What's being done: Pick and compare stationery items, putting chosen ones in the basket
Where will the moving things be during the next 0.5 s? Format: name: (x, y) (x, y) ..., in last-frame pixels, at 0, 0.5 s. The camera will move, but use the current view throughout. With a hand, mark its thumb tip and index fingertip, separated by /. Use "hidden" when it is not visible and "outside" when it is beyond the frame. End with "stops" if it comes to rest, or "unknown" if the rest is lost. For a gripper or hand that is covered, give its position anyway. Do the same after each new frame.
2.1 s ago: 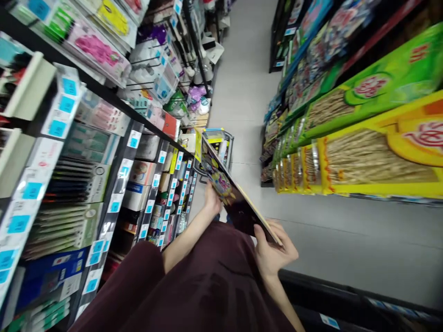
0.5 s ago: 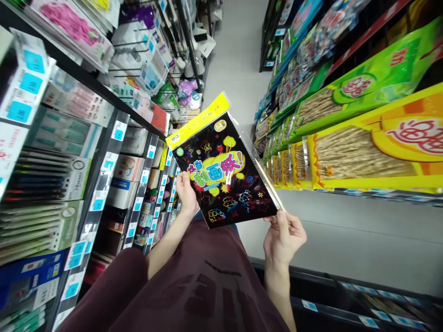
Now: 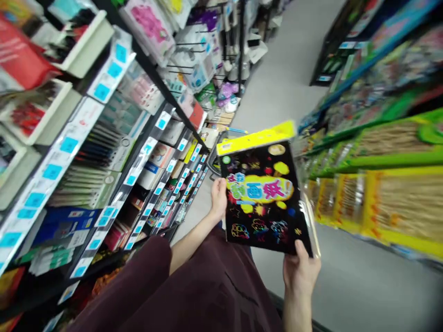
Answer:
black scratch art paper pack with yellow header: (262, 190) (254, 204)
left hand: (225, 179)/(227, 184) (229, 226)/(230, 225)
right hand: (294, 238)/(300, 232) (262, 216)/(268, 217)

